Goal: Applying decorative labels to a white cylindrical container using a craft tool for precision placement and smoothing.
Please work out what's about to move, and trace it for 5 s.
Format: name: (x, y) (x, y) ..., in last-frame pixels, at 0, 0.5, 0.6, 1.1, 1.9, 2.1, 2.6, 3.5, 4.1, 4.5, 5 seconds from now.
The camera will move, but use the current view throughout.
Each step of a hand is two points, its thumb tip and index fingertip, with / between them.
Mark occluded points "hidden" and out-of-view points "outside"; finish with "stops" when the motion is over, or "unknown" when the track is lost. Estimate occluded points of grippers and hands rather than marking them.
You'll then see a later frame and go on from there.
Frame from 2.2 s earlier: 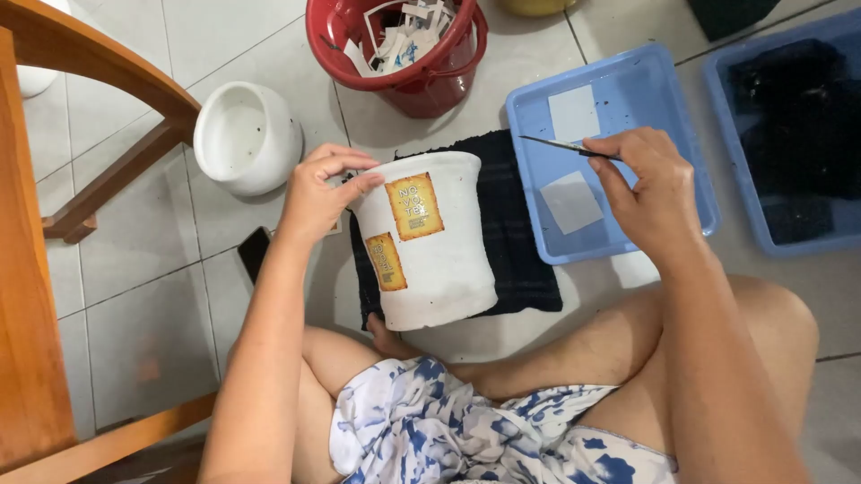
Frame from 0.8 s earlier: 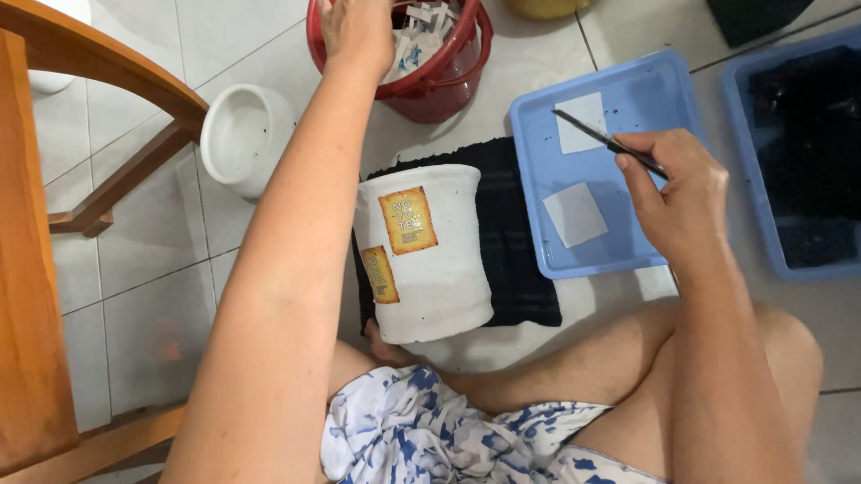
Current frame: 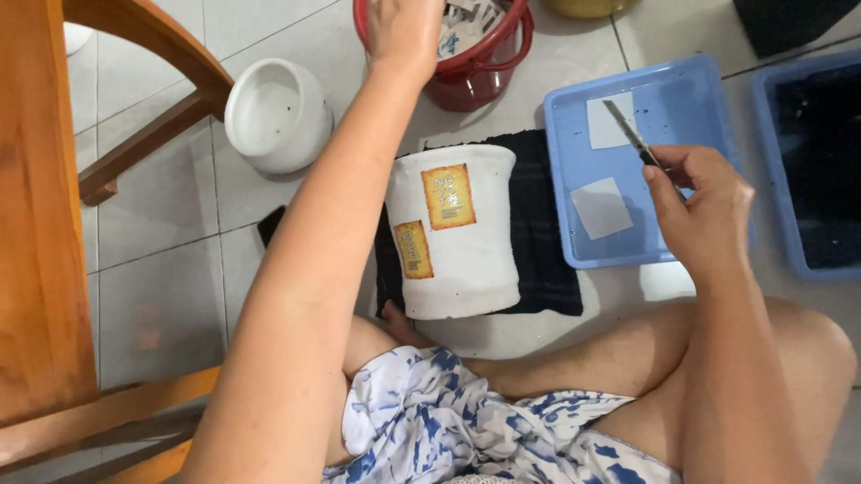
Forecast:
metal craft knife: (643, 148) (637, 152) (631, 156) (499, 211) (482, 215) (480, 219) (481, 230) (485, 259) (495, 280) (557, 245) (580, 234)
left hand: (409, 16)/(430, 1) (418, 31)/(422, 32) (442, 27)/(427, 38) (469, 163)/(471, 157) (467, 162)/(465, 155) (467, 158)/(461, 162) (469, 166)/(457, 166) (469, 168)/(456, 166) (470, 166)/(456, 162) (482, 206)/(481, 144) (487, 116)/(475, 130)
right hand: (655, 172)/(651, 158) (648, 176)/(643, 160) (642, 178)/(638, 163) (503, 232)/(508, 205) (487, 236)/(489, 208) (485, 239)/(487, 212) (485, 250)/(487, 223) (488, 279)/(489, 251) (500, 301)/(499, 272) (560, 273)/(564, 246) (581, 260)/(587, 234)

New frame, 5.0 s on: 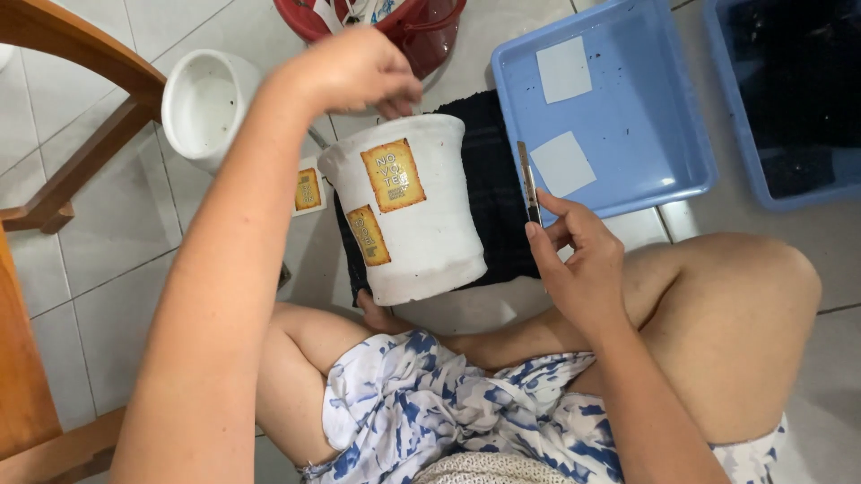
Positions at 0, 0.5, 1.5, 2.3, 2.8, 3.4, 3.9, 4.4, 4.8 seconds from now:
metal craft knife: (531, 200) (539, 200) (540, 200) (557, 197) (564, 197) (554, 201) (559, 195) (557, 188) (578, 200)
right hand: (535, 228)/(539, 200) (542, 226)/(552, 194) (541, 228)/(547, 197) (560, 220)/(563, 191) (565, 218)/(569, 189) (553, 219)/(559, 192) (560, 214)/(565, 187) (561, 213)/(566, 192) (581, 211)/(580, 203)

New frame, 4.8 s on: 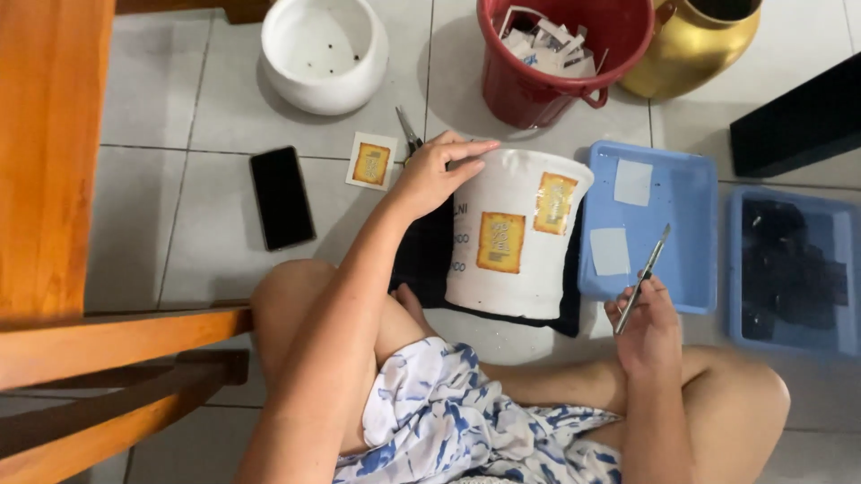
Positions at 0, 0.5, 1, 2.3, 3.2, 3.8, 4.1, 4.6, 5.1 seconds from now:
white cylindrical pot with labels: (515, 234) (537, 238) stops
metal craft knife: (644, 274) (635, 278) (626, 288) (553, 272) (550, 283) (550, 296) (550, 302) (554, 312) (554, 322)
left hand: (479, 163)/(493, 144) (532, 197)/(535, 146) (542, 228)/(538, 150) (545, 222)/(531, 162) stops
right hand: (648, 284)/(642, 277) (642, 286)/(634, 282) (627, 300)/(627, 292) (557, 294)/(560, 270) (551, 305)/(554, 285) (553, 314)/(554, 294) (554, 320)/(555, 300) (560, 331)/(557, 309) (562, 340)/(560, 320)

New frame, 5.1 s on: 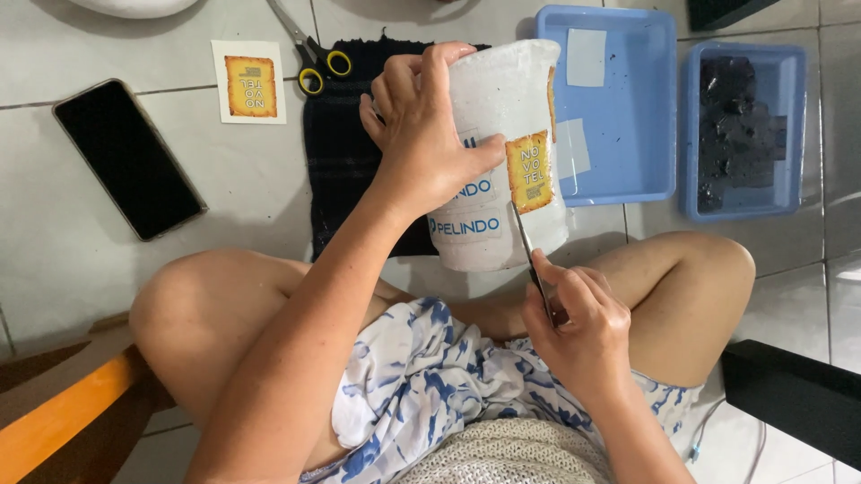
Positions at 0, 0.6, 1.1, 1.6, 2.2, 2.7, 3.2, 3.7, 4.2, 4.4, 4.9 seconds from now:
metal craft knife: (530, 265) (542, 284) (552, 284) (562, 284) (664, 165) (663, 155) (666, 142) (660, 138) stops
left hand: (501, 144)/(466, 59) (499, 143)/(468, 55) (509, 174)/(469, 40) (491, 95)/(465, 59) (432, 42)/(430, 20) outside outside outside outside outside outside
right hand: (541, 283)/(537, 262) (550, 304)/(544, 278) (559, 310)/(561, 285) (567, 308)/(573, 276) (664, 180)/(664, 159) (669, 167)/(659, 148) (671, 156)/(663, 136) (665, 151)/(656, 132) stops

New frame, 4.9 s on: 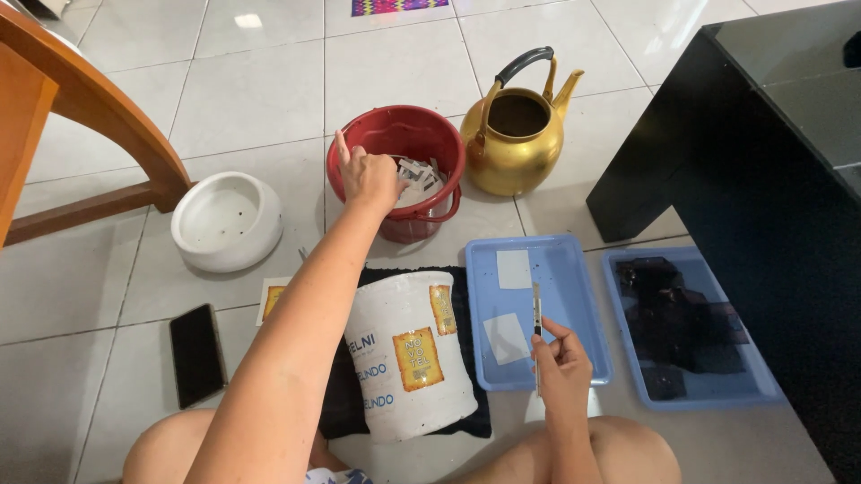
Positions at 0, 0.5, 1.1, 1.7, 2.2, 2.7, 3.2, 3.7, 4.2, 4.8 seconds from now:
metal craft knife: (537, 327) (539, 329) (542, 334) (523, 345) (438, 337) (405, 336) (412, 330) (423, 329) (437, 329) (466, 333)
left hand: (395, 180)/(389, 192) (404, 182)/(386, 197) (387, 214)/(385, 214) (385, 314)/(373, 294) (382, 352)/(378, 265) (385, 345)/(384, 272) (385, 346)/(383, 277) stops
right hand: (538, 338)/(538, 322) (539, 340)/(540, 324) (543, 342)/(545, 331) (525, 356)/(527, 350) (449, 345)/(437, 332) (421, 337)/(402, 333) (430, 331)/(413, 329) (440, 330)/(424, 329) (447, 329)/(429, 325) (474, 334)/(458, 327)

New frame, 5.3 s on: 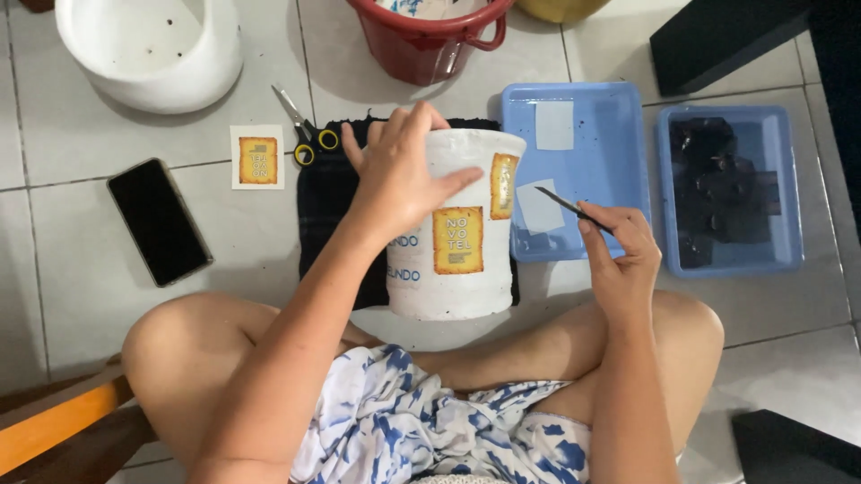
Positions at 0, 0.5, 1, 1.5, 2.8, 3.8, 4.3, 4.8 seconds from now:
white cylindrical pot with labels: (452, 225) (455, 225) (445, 226) (445, 226) (445, 226) (450, 225) (412, 230) (411, 228)
metal craft knife: (583, 215) (592, 204) (605, 201) (588, 206) (588, 199) (564, 201) (580, 196) (570, 261)
left hand: (478, 182)/(441, 134) (468, 161)/(446, 137) (243, 101)/(252, 125) (177, 204)/(104, 199) (339, 70)/(347, 78) (447, 166)/(444, 129) (351, 167)/(335, 123) (388, 211)/(361, 128)
right hand: (585, 219)/(583, 205) (593, 208)/(594, 195) (605, 209)/(609, 192) (592, 215)/(595, 196) (590, 210)/(594, 192) (567, 209)/(572, 199) (582, 206)/(585, 193) (566, 271)/(573, 260)

